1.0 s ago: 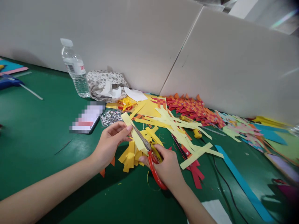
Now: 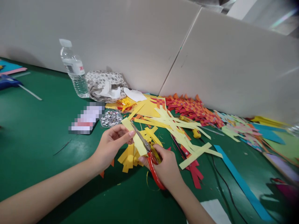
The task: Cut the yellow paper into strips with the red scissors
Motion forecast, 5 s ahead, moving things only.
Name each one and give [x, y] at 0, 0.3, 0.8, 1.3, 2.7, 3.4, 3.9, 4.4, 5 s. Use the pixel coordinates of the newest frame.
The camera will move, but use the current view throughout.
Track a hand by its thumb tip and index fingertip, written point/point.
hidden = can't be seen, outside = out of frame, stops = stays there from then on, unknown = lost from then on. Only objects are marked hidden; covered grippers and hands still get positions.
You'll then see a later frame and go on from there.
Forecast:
red-handled scissors: [150, 153] [151, 153] [151, 152] [150, 153] [155, 151] [161, 147] [159, 148] [161, 146] [158, 145]
pale yellow paper strip: [135, 136] [137, 140] [137, 140] [136, 141] [139, 146] [141, 150] [141, 149] [141, 145] [141, 149]
left hand: [134, 133]/[131, 136] [136, 136]/[133, 137] [137, 136]/[136, 136] [132, 130]/[129, 133] [139, 139]/[135, 140] [139, 139]/[134, 140] [140, 141]/[136, 142] [138, 136]/[136, 141] [132, 132]/[134, 128]
right hand: [142, 159]/[153, 160] [141, 160]/[152, 159] [141, 158]/[153, 159] [140, 159]/[151, 159] [142, 158]/[153, 159] [145, 161]/[155, 152] [141, 163]/[153, 153] [144, 160]/[155, 152] [145, 153]/[152, 150]

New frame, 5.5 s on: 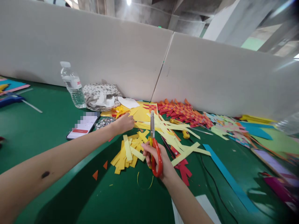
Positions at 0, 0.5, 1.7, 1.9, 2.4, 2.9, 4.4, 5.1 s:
red-handled scissors: [154, 141] [167, 138] [153, 141] [151, 142] [154, 140] [159, 138] [168, 137] [159, 139]
golden yellow paper strip: [142, 126] [125, 111] [139, 144] [137, 145] [138, 146] [134, 143] [139, 141] [136, 141]
left hand: [130, 124]/[131, 128] [125, 119]/[125, 119] [131, 142]/[127, 142] [129, 143]/[125, 144] [131, 140]/[123, 139] [128, 139]/[123, 137] [128, 143]/[126, 142] [122, 145]/[127, 146]
right hand: [143, 143]/[146, 149] [154, 136]/[155, 139] [144, 152]/[147, 149] [143, 153]/[145, 150] [144, 140]/[148, 147] [141, 146]/[150, 144] [150, 138]/[157, 140] [145, 139]/[149, 144]

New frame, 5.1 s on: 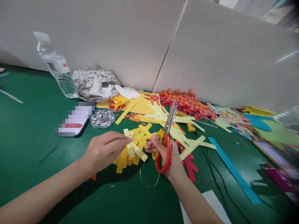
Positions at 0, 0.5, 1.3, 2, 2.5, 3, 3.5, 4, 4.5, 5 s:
red-handled scissors: [167, 135] [172, 137] [173, 137] [172, 137] [172, 136] [172, 136] [188, 135] [178, 133] [161, 137] [169, 135]
golden yellow paper strip: [141, 139] [149, 139] [148, 140] [148, 140] [148, 141] [148, 140] [140, 133] [143, 142] [137, 143] [142, 136]
left hand: [123, 143]/[130, 145] [138, 155]/[134, 142] [135, 145]/[134, 149] [135, 143]/[134, 149] [135, 143]/[134, 149] [134, 141]/[132, 147] [131, 137]/[130, 142] [134, 143]/[131, 149] [128, 132]/[128, 137] [125, 130]/[127, 132]
right hand: [151, 136]/[155, 140] [150, 139]/[155, 137] [151, 138]/[155, 137] [151, 138]/[156, 137] [151, 138]/[156, 136] [151, 138]/[157, 136] [166, 131]/[173, 135] [155, 137]/[165, 138] [143, 149]/[154, 145] [149, 142]/[159, 139]

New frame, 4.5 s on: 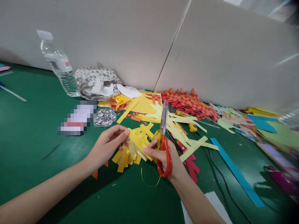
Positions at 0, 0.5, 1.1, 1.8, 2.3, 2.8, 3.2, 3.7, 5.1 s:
red-handled scissors: [163, 137] [171, 135] [162, 138] [148, 146] [147, 146] [147, 147] [146, 146] [155, 144] [149, 145]
golden yellow paper strip: [139, 142] [143, 136] [136, 143] [133, 139] [133, 140] [133, 140] [133, 140] [134, 142] [126, 128]
left hand: [130, 131]/[129, 136] [127, 130]/[128, 132] [138, 143]/[135, 147] [131, 135]/[129, 136] [131, 135]/[129, 137] [131, 136]/[129, 137] [131, 134]/[130, 135] [136, 140]/[132, 143] [116, 120]/[114, 120]
right hand: [144, 149]/[155, 145] [150, 142]/[161, 139] [141, 150]/[152, 145] [141, 154]/[149, 146] [138, 156]/[149, 150] [137, 158]/[151, 154] [137, 157]/[151, 154] [138, 156]/[150, 149] [144, 155]/[154, 154]

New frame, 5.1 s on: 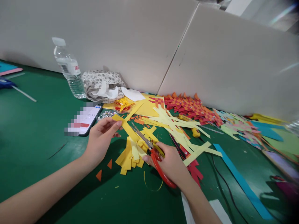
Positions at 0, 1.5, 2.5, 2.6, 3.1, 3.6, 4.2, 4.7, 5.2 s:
red-handled scissors: [152, 149] [150, 149] [150, 150] [151, 150] [158, 145] [156, 145] [159, 142] [159, 141] [171, 138]
golden yellow paper strip: [130, 131] [137, 144] [138, 148] stops
golden yellow paper strip: [133, 112] [133, 112] [133, 112] [133, 112] [133, 112] [133, 112] [133, 112] [133, 117] [144, 129]
left hand: [122, 123]/[119, 122] [134, 135]/[132, 137] [138, 142]/[135, 142] [139, 143]/[136, 143] [137, 140]/[131, 140] [125, 127]/[127, 129] [123, 128]/[122, 129] [123, 130]/[122, 130] [129, 128]/[128, 130]
right hand: [148, 158]/[157, 158] [142, 159]/[155, 158] [142, 161]/[153, 159] [143, 160]/[155, 159] [143, 159]/[151, 151] [145, 156]/[151, 152] [148, 148]/[155, 149] [148, 148]/[154, 148] [159, 137]/[161, 140]

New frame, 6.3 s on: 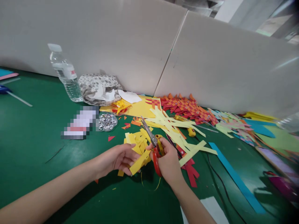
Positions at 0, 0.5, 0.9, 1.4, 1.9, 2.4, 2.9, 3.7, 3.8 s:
red-handled scissors: [155, 145] [164, 141] [162, 142] [169, 139] [168, 140] [172, 139] [172, 139] [176, 140] [176, 140]
golden yellow paper strip: [140, 162] [139, 143] [142, 156] [142, 146] [141, 143] [142, 142] stops
left hand: [137, 145]/[142, 160] [139, 154]/[136, 149] [142, 167]/[137, 155] [133, 144]/[129, 139] [132, 141]/[129, 134] stops
right hand: [151, 152]/[152, 147] [149, 145]/[156, 144] [144, 151]/[156, 146] [151, 143]/[160, 143] [149, 146]/[160, 143] [152, 142]/[163, 141] [153, 142]/[163, 141] [157, 140]/[166, 141] [157, 141]/[166, 140]

